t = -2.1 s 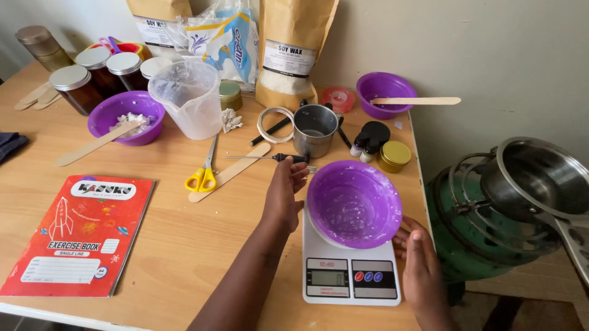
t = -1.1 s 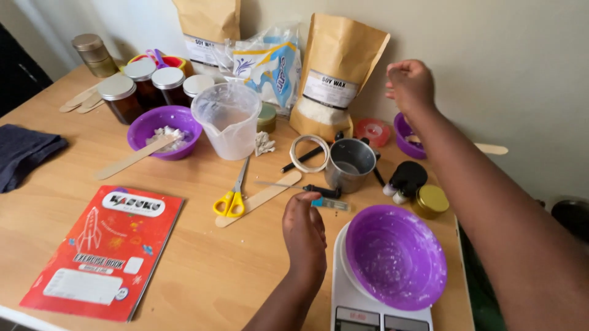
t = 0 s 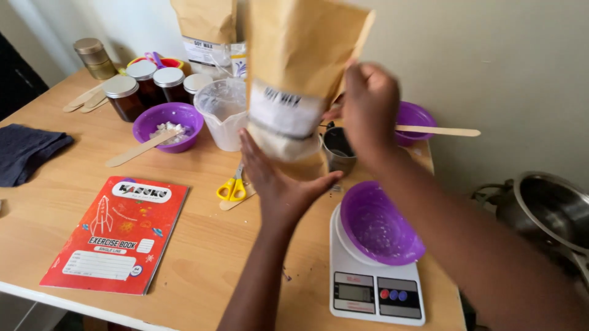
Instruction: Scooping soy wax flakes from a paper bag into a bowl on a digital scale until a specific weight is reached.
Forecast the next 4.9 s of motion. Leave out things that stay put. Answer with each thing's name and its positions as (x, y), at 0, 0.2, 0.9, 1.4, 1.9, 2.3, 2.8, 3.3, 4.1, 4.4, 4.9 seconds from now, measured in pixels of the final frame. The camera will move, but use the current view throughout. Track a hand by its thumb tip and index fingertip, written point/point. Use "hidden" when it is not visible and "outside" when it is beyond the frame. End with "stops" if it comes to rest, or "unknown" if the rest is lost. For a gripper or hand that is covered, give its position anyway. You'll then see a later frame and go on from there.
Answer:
open brown paper soy wax bag: (296, 81) (288, 124) (324, 208) (317, 212) (317, 207) (318, 205) (311, 177) (305, 174) (301, 164) stops
green plastic measuring scoop: hidden hidden (352, 197) (341, 211) (346, 198) (349, 209) (359, 185) (401, 160) (428, 232) (423, 229) (421, 223)
left hand: (339, 177)/(243, 137) (313, 190)/(222, 135) (305, 210)/(266, 185) (294, 208)/(263, 183) (302, 209)/(272, 186) (309, 208)/(279, 180) (306, 207)/(262, 170) (298, 203)/(258, 171) (297, 202)/(252, 167) stops
right hand: (350, 67)/(345, 95) (339, 143)/(328, 168) (419, 226)/(414, 209) (362, 227)/(374, 245) (359, 222)/(371, 241) (344, 213)/(343, 227) (399, 186)/(388, 189) (453, 165)/(440, 164) (460, 253)/(451, 245) (448, 260)/(444, 242) (444, 264)/(447, 244)

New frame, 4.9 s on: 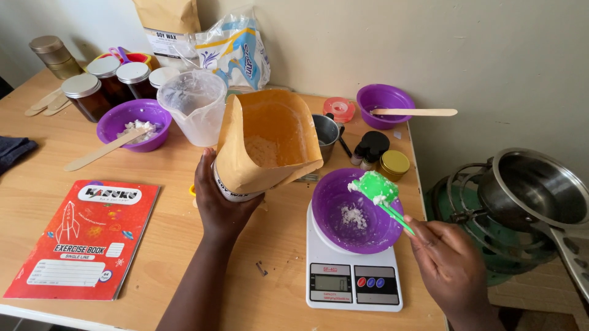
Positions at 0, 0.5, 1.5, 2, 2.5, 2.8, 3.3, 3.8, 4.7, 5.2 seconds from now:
open brown paper soy wax bag: (263, 146) (264, 146) (275, 165) (276, 168) (282, 167) (283, 165) (278, 153) (274, 151) (272, 147) (273, 146)
green plastic measuring scoop: (384, 198) (384, 199) (360, 174) (300, 154) (303, 151) (306, 149) (309, 146) (347, 105) (391, 201) (377, 191)
left hand: (262, 187)/(205, 154) (262, 188)/(206, 155) (275, 194)/(218, 160) (274, 194)/(223, 160) (277, 192)/(229, 157) (273, 191)/(234, 154) (266, 194)/(228, 154) (268, 192)/(224, 155) stops
right hand: (409, 238)/(411, 217) (410, 239)/(409, 217) (421, 199)/(419, 184) (308, 173)/(325, 191) (290, 176)/(281, 185) (301, 178)/(305, 185) (348, 132)/(340, 136) (404, 107)/(388, 104) (427, 214)/(419, 203) (410, 225)/(406, 203)

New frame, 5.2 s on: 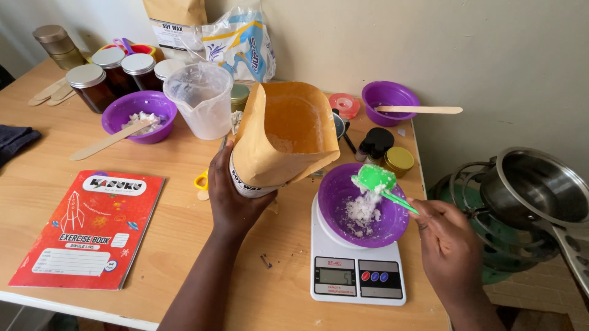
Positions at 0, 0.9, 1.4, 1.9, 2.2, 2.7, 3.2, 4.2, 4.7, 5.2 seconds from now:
open brown paper soy wax bag: (280, 140) (280, 141) (282, 141) (299, 171) (302, 175) (291, 165) (290, 161) (281, 144) stops
green plastic measuring scoop: (384, 186) (382, 188) (401, 179) (394, 165) (342, 168) hidden hidden (365, 107) (392, 177) (395, 185)
left hand: (275, 184)/(227, 145) (275, 185)/(228, 145) (276, 186)/(230, 147) (287, 197)/(255, 162) (288, 198)/(257, 162) (286, 194)/(251, 161) (284, 183)/(246, 154) (273, 179)/(232, 154) stops
right hand: (416, 221)/(412, 198) (410, 224)/(405, 203) (432, 212)/(428, 196) (456, 199)/(444, 180) (371, 193)/(365, 183) (298, 167)/(286, 164) (287, 163)/(282, 165) (419, 97)/(402, 103) (433, 213)/(426, 191) (424, 221)/(424, 199)

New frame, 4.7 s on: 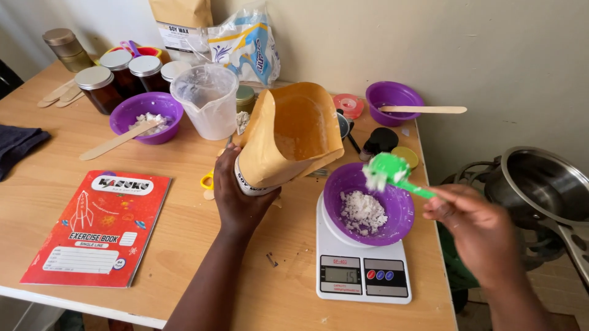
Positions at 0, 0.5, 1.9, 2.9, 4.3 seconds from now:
open brown paper soy wax bag: (284, 140) (284, 141) (296, 160) (286, 145) (279, 136)
green plastic measuring scoop: (396, 176) (399, 184) hidden (338, 121) (388, 191)
left hand: (275, 180)/(236, 151) (278, 180)/(237, 152) (290, 183)/(255, 156) (278, 182)/(235, 150) (279, 180)/(228, 145)
right hand: (436, 211)/(430, 189) (428, 219)/(427, 197) (290, 156)/(297, 167) (378, 101)/(365, 110) (413, 219)/(404, 202)

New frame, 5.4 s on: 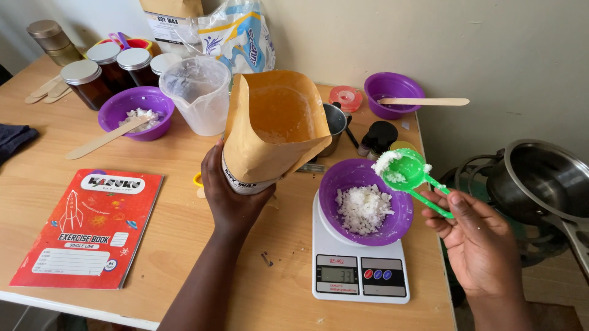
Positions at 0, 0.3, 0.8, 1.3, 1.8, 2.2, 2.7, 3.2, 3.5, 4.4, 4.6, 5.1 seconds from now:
open brown paper soy wax bag: (271, 131) (273, 132) (288, 152) (290, 151) (295, 153) (288, 143) (276, 131) (270, 128) stops
green plastic measuring scoop: (414, 179) (417, 176) (343, 142) (333, 137) (324, 133) (319, 130) (410, 104) (388, 191) (391, 196) (391, 201) (405, 191) (416, 194)
left hand: (271, 177)/(218, 143) (271, 178)/(219, 144) (283, 188)/(237, 153) (287, 183)/(246, 153) (289, 184)/(250, 150) (280, 184)/(232, 149) (271, 180)/(218, 142) (272, 178)/(215, 141) stops
right hand: (455, 200)/(441, 192) (459, 198)/(440, 190) (391, 170)/(374, 149) (307, 159)/(295, 166) (290, 132)/(278, 133) (346, 102)/(331, 104) (468, 87)/(435, 94) (411, 221)/(401, 199) (407, 229)/(403, 206) (411, 226)/(405, 211) (432, 214)/(427, 204) (444, 217)/(439, 206)

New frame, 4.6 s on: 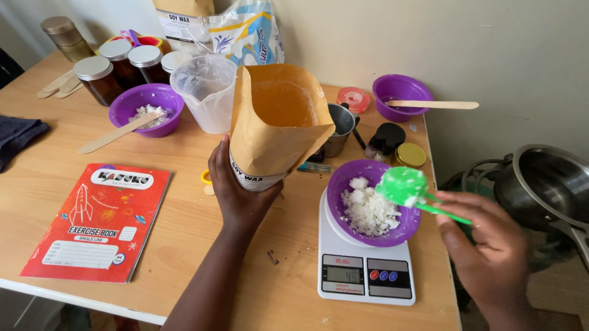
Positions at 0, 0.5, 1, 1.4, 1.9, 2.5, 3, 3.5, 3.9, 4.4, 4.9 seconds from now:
open brown paper soy wax bag: (277, 126) (277, 127) (290, 138) (304, 158) (305, 154) (302, 149) (290, 136) (267, 123) stops
green plastic measuring scoop: (413, 193) (424, 196) (460, 166) (360, 158) (347, 155) (334, 152) (383, 113) (422, 182) (399, 192) (400, 194) (413, 192)
left hand: (281, 175)/(224, 137) (282, 175)/(224, 138) (281, 182)/(237, 147) (296, 191)/(256, 157) (296, 183)/(257, 153) (294, 177)/(254, 150) (282, 179)/(237, 145) (278, 173)/(219, 137) stops
right hand: (440, 217)/(435, 206) (452, 220)/(447, 209) (518, 195)/(499, 186) (393, 181)/(380, 164) (311, 167)/(311, 175) (290, 134)/(278, 143) (425, 95)/(402, 107) (470, 183)/(444, 178) (425, 224)/(413, 203) (423, 227)/(415, 207) (437, 225)/(430, 207)

